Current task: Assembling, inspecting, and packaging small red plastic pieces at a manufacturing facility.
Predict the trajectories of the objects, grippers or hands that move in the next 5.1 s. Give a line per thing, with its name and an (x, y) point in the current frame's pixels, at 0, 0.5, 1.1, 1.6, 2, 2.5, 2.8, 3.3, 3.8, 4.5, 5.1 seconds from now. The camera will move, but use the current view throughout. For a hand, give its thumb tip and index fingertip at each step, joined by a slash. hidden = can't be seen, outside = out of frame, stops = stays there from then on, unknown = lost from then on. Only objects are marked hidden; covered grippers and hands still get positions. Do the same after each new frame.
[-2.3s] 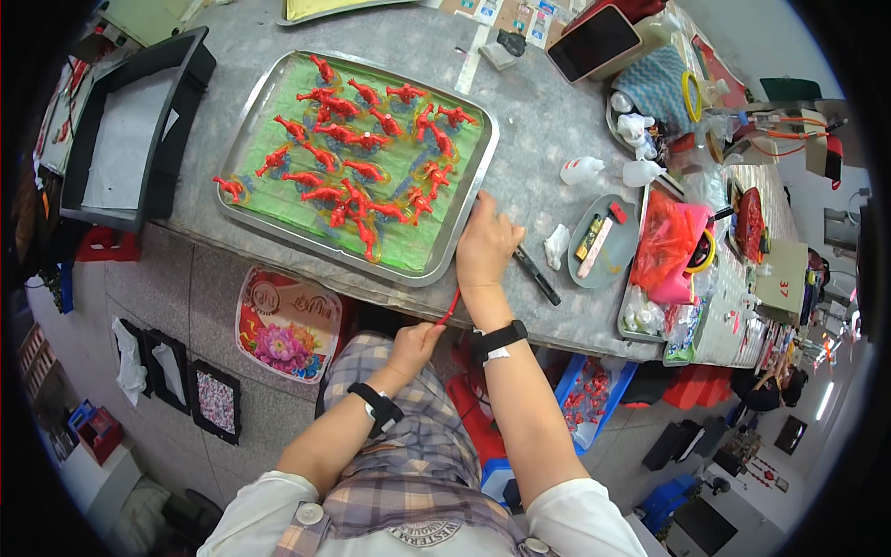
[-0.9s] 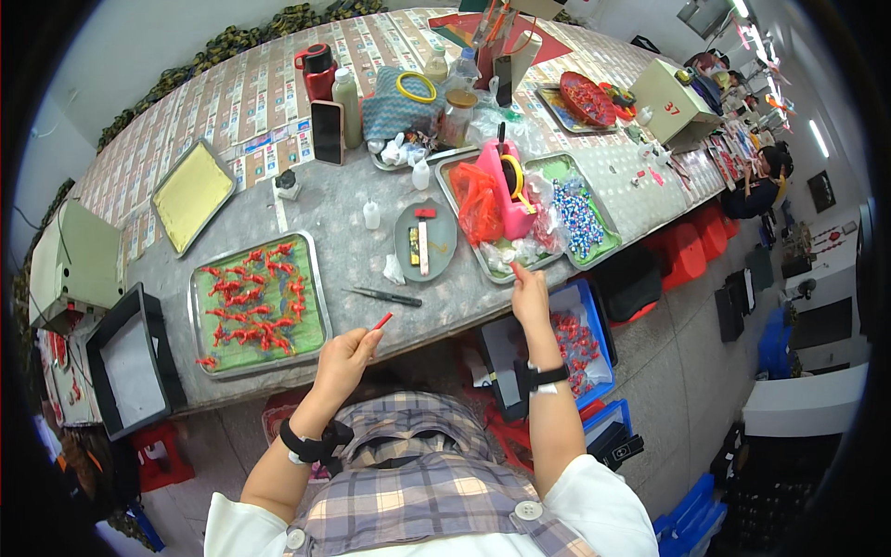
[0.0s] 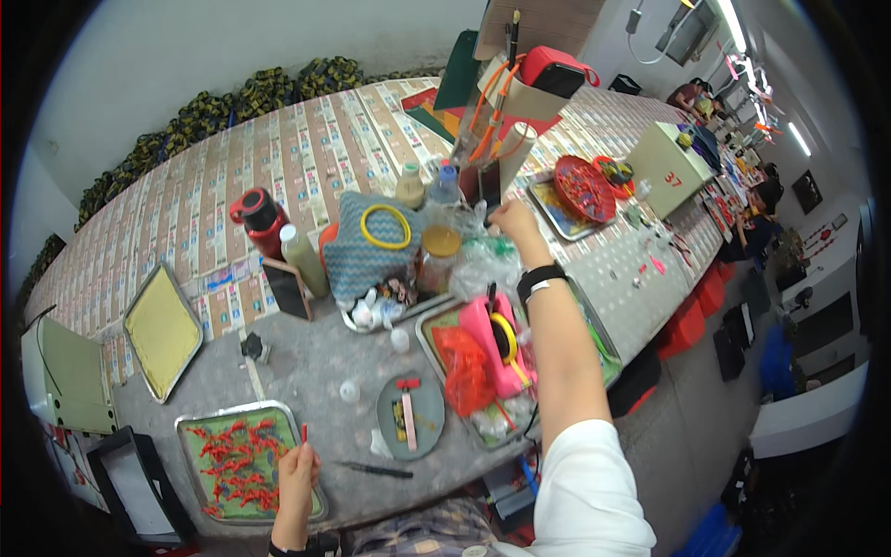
thin red pencil-like stick: (303, 434) (306, 431) (342, 494) (312, 523) (332, 524) (352, 521) (353, 521) (336, 522) (325, 531) (343, 513) (331, 531)
clear plastic bag: (487, 234) (487, 215) (383, 501) (334, 524) (358, 540) (371, 534) (372, 514) (358, 531) (358, 537) (357, 500) (335, 501)
left hand: (307, 445)/(316, 465) (307, 439)/(318, 459) (356, 516)/(338, 491) (320, 539)/(311, 530) (341, 539)/(332, 533) (358, 532)/(357, 530) (353, 529)/(354, 520) (344, 532)/(334, 519) (337, 540)/(341, 536) (353, 517)/(346, 509) (337, 530)/(331, 525)
right hand: (494, 217)/(499, 214) (501, 208)/(513, 206) (366, 498)/(367, 492) (320, 528)/(322, 523) (349, 525)/(353, 521) (375, 504)/(372, 502) (379, 524)/(381, 515) (370, 520)/(367, 514) (362, 529)/(364, 523) (356, 488)/(356, 479) (349, 519)/(337, 517)

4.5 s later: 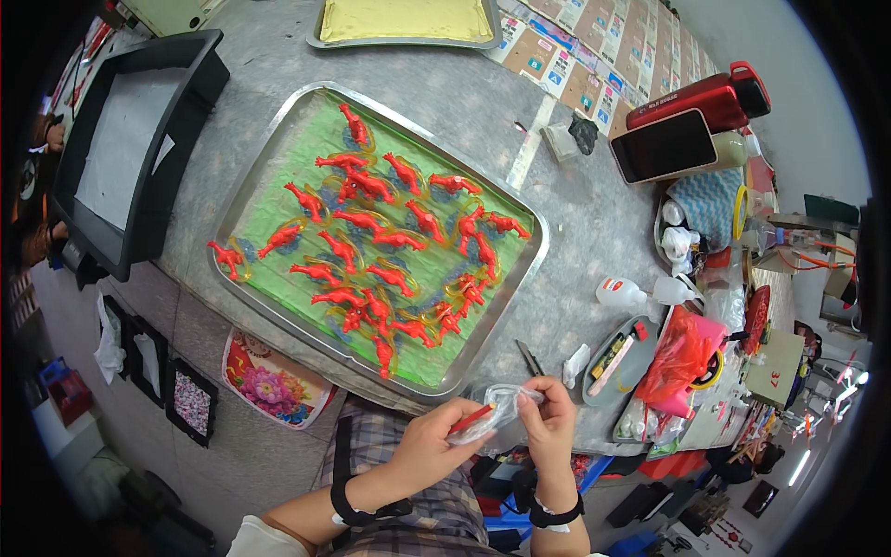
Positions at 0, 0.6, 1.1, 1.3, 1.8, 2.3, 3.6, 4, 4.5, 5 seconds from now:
thin red pencil-like stick: (472, 418) (469, 450) (479, 461) (480, 458) (496, 470) (460, 414) (426, 424) (412, 424) (417, 424) (379, 488)
clear plastic bag: (497, 409) (509, 410) (520, 419) (518, 415) (516, 419) (509, 407) (469, 420) (474, 417) (435, 451) (404, 521)
small dark crumpled plastic scrap: hidden hidden hidden hidden hidden hidden (582, 354) (544, 316) stops
left hand: (488, 435)/(482, 416) (482, 455)/(482, 443) (488, 464)/(489, 452) (486, 465)/(484, 449) (480, 473)/(479, 459) (461, 436)/(458, 424) (430, 452)/(423, 430) (423, 451)/(433, 412) (418, 451)/(431, 401) (390, 525)/(397, 518)
right hand: (518, 397)/(526, 386) (516, 449)/(512, 442) (506, 459)/(510, 453) (518, 465)/(524, 460) (547, 439)/(555, 431) (553, 407)/(562, 387) (642, 347)/(642, 339) (521, 405)/(538, 365) (469, 448)/(479, 443) (424, 520)/(414, 506)

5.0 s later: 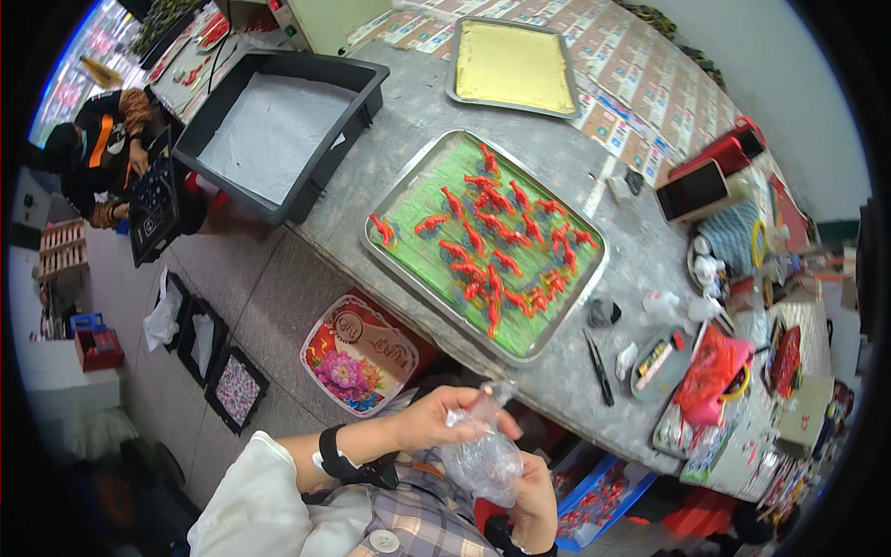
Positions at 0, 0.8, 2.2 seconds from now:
thin red pencil-like stick: (483, 400) (325, 345) hidden
clear plastic bag: (483, 457) (400, 399) (389, 334)
left hand: (486, 433)/(488, 434) (326, 367)/(333, 345) (348, 355)/(361, 352)
right hand: (492, 472)/(485, 460) (442, 445)/(427, 438) (332, 352)/(338, 349)

